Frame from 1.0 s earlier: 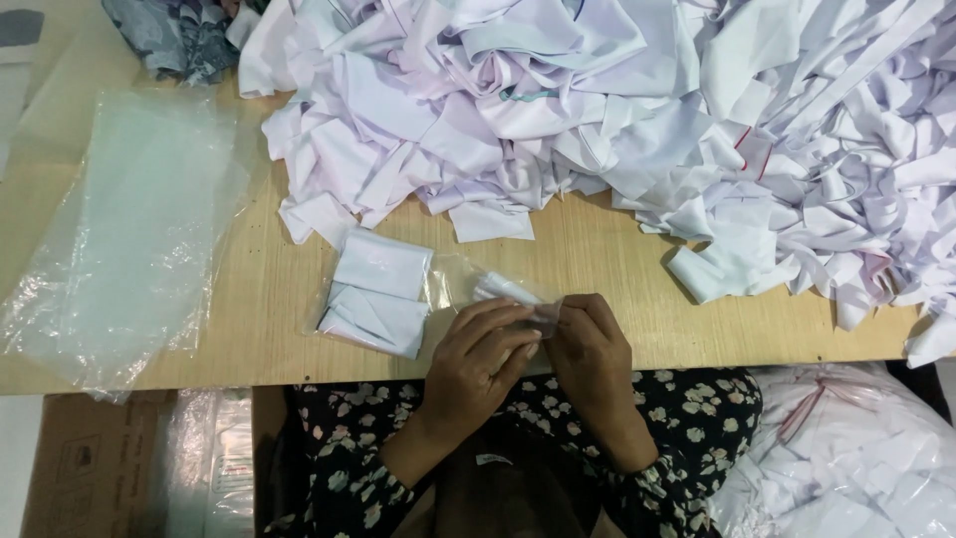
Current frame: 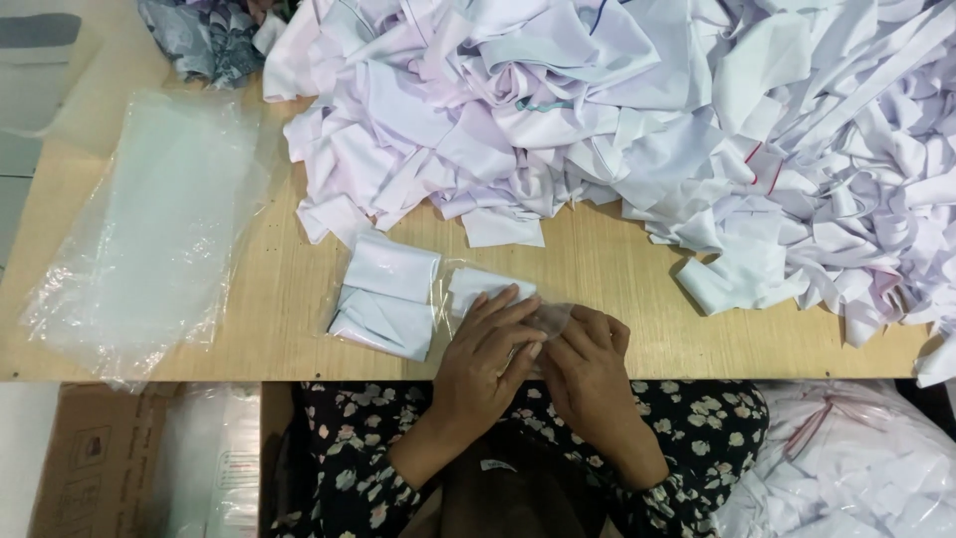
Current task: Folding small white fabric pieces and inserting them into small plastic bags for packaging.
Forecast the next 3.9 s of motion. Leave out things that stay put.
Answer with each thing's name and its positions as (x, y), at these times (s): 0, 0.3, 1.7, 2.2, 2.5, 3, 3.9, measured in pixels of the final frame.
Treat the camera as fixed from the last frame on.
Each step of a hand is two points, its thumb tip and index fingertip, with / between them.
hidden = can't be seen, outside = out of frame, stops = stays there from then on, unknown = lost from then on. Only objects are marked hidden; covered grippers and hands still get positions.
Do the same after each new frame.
clear plastic bag with folded white fabric: (445, 306) (444, 304) (445, 305) (444, 302) (445, 300) (444, 299) (343, 291)
small folded white fabric piece: (490, 294) (475, 293) (476, 295) (465, 288) (469, 286) (468, 284) (355, 261)
left hand: (537, 345)/(542, 333) (539, 348)/(542, 338) (489, 381)/(486, 363) (468, 334)/(471, 306) (479, 329)/(476, 270) (478, 331)/(476, 271) (402, 300)/(382, 241)
right hand: (543, 351)/(528, 325) (535, 350)/(520, 342) (488, 342)/(464, 322) (483, 336)/(480, 282) (471, 344)/(480, 276) (470, 346)/(480, 278) (488, 353)/(504, 286)

